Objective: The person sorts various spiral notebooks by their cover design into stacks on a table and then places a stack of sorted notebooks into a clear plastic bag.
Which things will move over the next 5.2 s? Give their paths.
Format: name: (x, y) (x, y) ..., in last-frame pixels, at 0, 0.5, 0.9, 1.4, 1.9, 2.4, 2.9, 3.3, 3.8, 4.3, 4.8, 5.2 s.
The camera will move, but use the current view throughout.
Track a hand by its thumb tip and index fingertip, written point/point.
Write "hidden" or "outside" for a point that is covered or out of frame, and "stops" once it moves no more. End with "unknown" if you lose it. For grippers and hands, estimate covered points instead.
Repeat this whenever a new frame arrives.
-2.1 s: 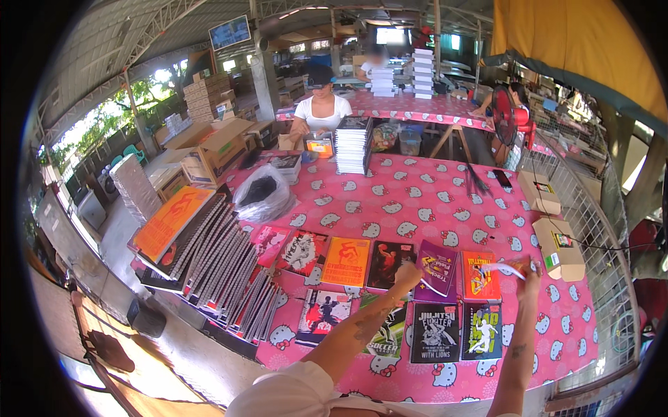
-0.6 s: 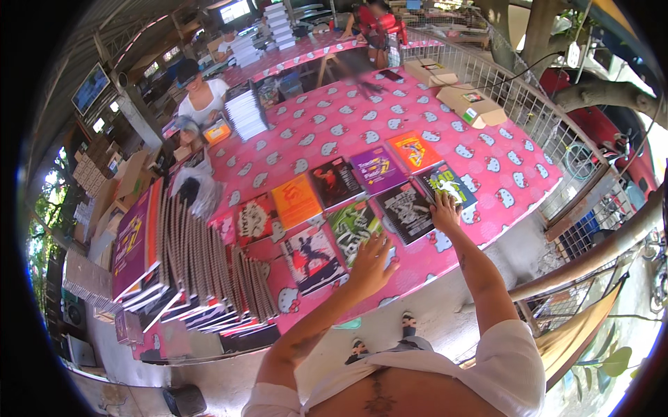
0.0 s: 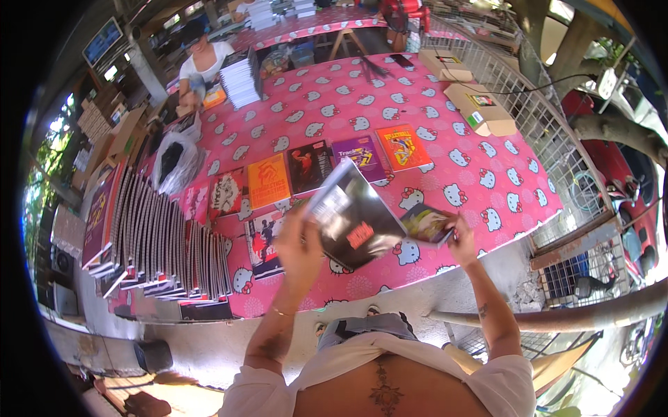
purple Track & Field notebook: (360, 156) (360, 156) (360, 156) (360, 156) (360, 156) (360, 156) (360, 156) (360, 156) (360, 156) (360, 156) (360, 156) (338, 163)
orange gymnastics notebook: (268, 180) (268, 180) (268, 180) (268, 180) (268, 180) (268, 180) (268, 180) (268, 180) (268, 180) (237, 151) (396, 239) (393, 239)
black basketball notebook: (310, 167) (310, 167) (310, 167) (310, 167) (310, 167) (310, 167) (310, 167) (310, 167) (310, 167) (310, 152) (422, 261) (422, 261)
red and white baseball notebook: (227, 193) (227, 193) (227, 193) (227, 193) (219, 193) (258, 150) (406, 233) (401, 243) hidden hidden hidden hidden
pink tennis notebook: (195, 201) (195, 201) (195, 201) (195, 201) (195, 201) (195, 201) (206, 196) (203, 174) (375, 230) stops
white and red karate notebook: (267, 244) (267, 244) (267, 244) (315, 219) (378, 251) (378, 251) (378, 251) hidden hidden hidden hidden hidden
green soccer notebook: (315, 227) (320, 226) (356, 236) (400, 248) hidden hidden hidden hidden hidden hidden hidden hidden
black jiujitsu notebook: (353, 217) (385, 254) (387, 265) hidden hidden hidden hidden hidden hidden hidden hidden hidden
navy and lime badminton notebook: (426, 223) (418, 255) hidden hidden hidden hidden hidden hidden hidden hidden hidden hidden
left hand: (342, 236)/(342, 223) (323, 238)/(305, 228) (357, 236)/(358, 216) (320, 233)/(309, 226) (234, 191)/(221, 194) (263, 170)/(264, 164) (228, 188)/(212, 193) (216, 181)/(204, 180) (332, 209)/(313, 193) (228, 183)/(218, 172) (371, 232)/(356, 210) (334, 169)/(322, 166)
right hand: (449, 234)/(447, 227) (413, 219)/(407, 212) (386, 236)/(377, 210) (415, 254)/(434, 231) (443, 245)/(450, 231) (337, 185)/(334, 154) (424, 254)/(439, 227) (428, 223)/(437, 204) (356, 150)/(356, 136) (310, 169)/(311, 157) (432, 201)/(431, 185) (393, 169)/(396, 162)

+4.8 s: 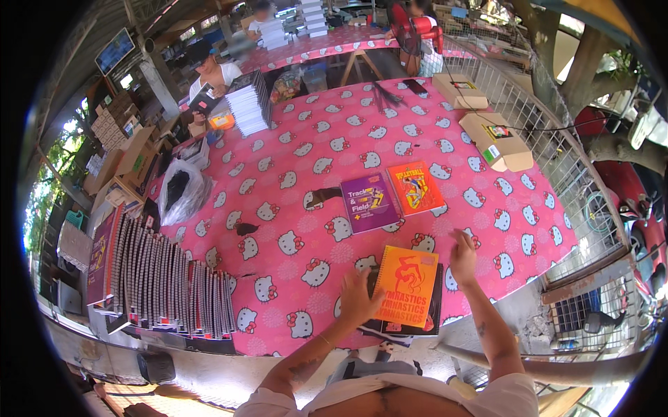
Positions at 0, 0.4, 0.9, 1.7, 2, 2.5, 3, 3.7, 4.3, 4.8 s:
purple Track & Field notebook: (369, 201) (349, 204) (404, 287) hidden hidden hidden hidden hidden hidden hidden
orange volleyball notebook: (415, 188) (412, 188) (417, 312) hidden hidden hidden hidden hidden hidden hidden
bundle of assorted spiral notebooks: hidden hidden hidden (274, 377) (178, 374) (106, 318) (120, 310) stops
left hand: (379, 282)/(365, 258) (344, 211)/(332, 206) (378, 298)/(368, 271) (258, 396)/(256, 390) (173, 397)/(159, 384) (115, 335)/(108, 328) (125, 322)/(118, 314) (123, 320)/(114, 305) (120, 320)/(114, 306) (116, 317)/(108, 300)
right hand: (445, 248)/(444, 231) (406, 211)/(409, 203) (452, 280)/(456, 265) (296, 358)/(290, 354) (191, 342)/(185, 344) (110, 321)/(105, 298) (121, 313)/(121, 292) (123, 312)/(119, 289) (121, 315)/(121, 294) (122, 315)/(123, 295)

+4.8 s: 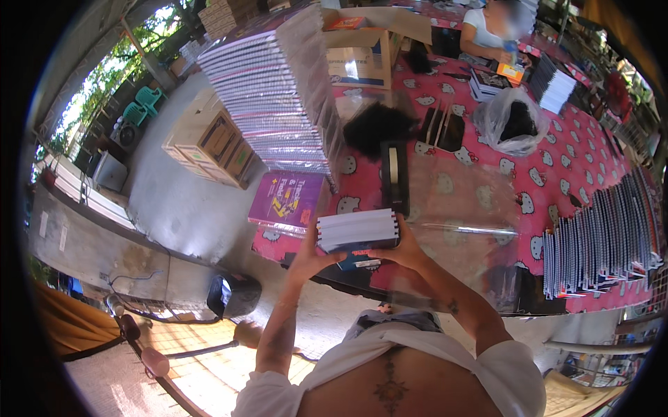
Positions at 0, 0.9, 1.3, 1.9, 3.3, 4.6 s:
bundle of assorted spiral notebooks: (358, 232) (372, 248) (458, 236) (478, 231) (487, 231) (481, 228)
clear plastic wrap: (459, 224) (459, 224) (459, 224) (459, 224) (478, 231) (479, 228)
left hand: (343, 254)/(315, 211) (350, 264)/(349, 230) (445, 233)/(430, 219) (469, 226)/(443, 223) (468, 180)/(465, 178) (481, 233)/(484, 225)
right hand: (370, 254)/(381, 214) (488, 274)/(519, 242) (507, 259)/(501, 242) (503, 245)/(500, 243) (462, 264)/(475, 241) (455, 259)/(471, 233)

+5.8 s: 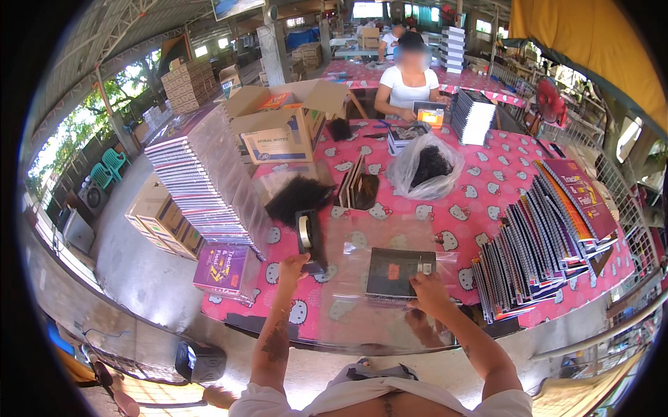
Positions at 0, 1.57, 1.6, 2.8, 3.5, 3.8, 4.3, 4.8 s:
bundle of assorted spiral notebooks: (401, 274) (399, 272) (402, 272) (385, 277) (387, 278) (396, 277) (389, 278) (396, 276)
left hand: (304, 258)/(303, 258) (410, 302)/(411, 292) (407, 300)/(409, 290) (304, 264)/(306, 264) (364, 245)/(368, 238) (386, 249)/(389, 244) (392, 244)/(385, 220) (391, 234)/(390, 214)
right hand: (409, 306)/(413, 284) (403, 244)/(407, 242) (407, 241)/(411, 241) (385, 274)/(385, 252) (395, 277)/(396, 256) (431, 273)/(438, 254) (410, 272)/(405, 243) (404, 246)/(396, 235)

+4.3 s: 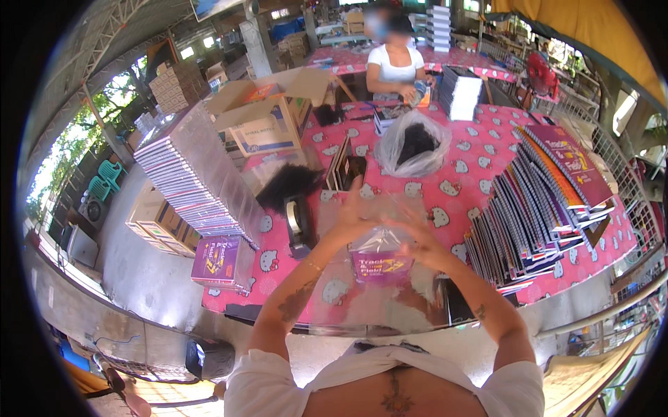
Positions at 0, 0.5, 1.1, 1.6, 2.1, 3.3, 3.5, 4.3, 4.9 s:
bundle of assorted spiral notebooks: (381, 256) (387, 253) (384, 264) (388, 257) (386, 258) (381, 266) (398, 255) (374, 267) (372, 261)
clear plastic wrap: (381, 246) (386, 242) (384, 257) (388, 248) (386, 250) (381, 264) (398, 255) (376, 255) (373, 251)
left hand: (383, 222)/(374, 198) (378, 212)/(377, 192) (367, 256)/(374, 238) (363, 228)/(360, 215) (300, 247)/(301, 246) (399, 255)/(386, 227) (405, 259)/(390, 224) (289, 239)/(289, 243) (307, 248)/(305, 243)
right hand: (399, 249)/(395, 220) (393, 223)/(386, 212) (398, 255)/(395, 242) (395, 235)/(396, 226) (395, 231)/(393, 226) (389, 270)/(387, 243) (374, 286)/(352, 285) (380, 250)/(380, 229) (354, 261)/(356, 242)

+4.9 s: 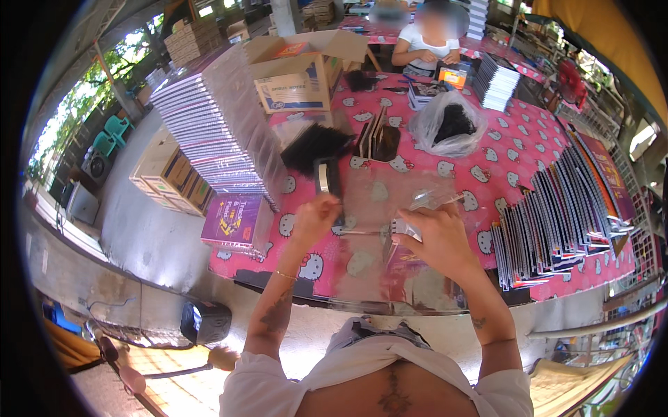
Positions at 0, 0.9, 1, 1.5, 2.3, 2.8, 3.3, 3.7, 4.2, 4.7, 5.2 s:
bundle of assorted spiral notebooks: (417, 238) (421, 251) (416, 252) (439, 248) (427, 244) (422, 242) (426, 240) (418, 242) (359, 242) (234, 214) (277, 246)
clear plastic wrap: (420, 227) (422, 243) (416, 244) (437, 231) (426, 236) (420, 234) (425, 232) (418, 237) (358, 238) (237, 215) (281, 247)
left hand: (335, 217)/(332, 210) (426, 227)/(432, 219) (428, 229)/(435, 206) (403, 213)/(406, 192) (405, 236)/(410, 205) (320, 206)/(312, 205) (332, 203)/(328, 200) (408, 225)/(401, 223) (336, 255)/(317, 232) (219, 221)/(217, 236) (565, 197)/(592, 167)
right hand: (399, 236)/(402, 215) (430, 267)/(424, 238) (427, 266)/(421, 238) (435, 193)/(438, 169) (433, 228)/(436, 215) (427, 218)/(427, 209) (430, 218)/(430, 208) (425, 220)/(423, 205) (415, 228)/(418, 181) (508, 267)/(514, 214) (622, 175)/(612, 179)

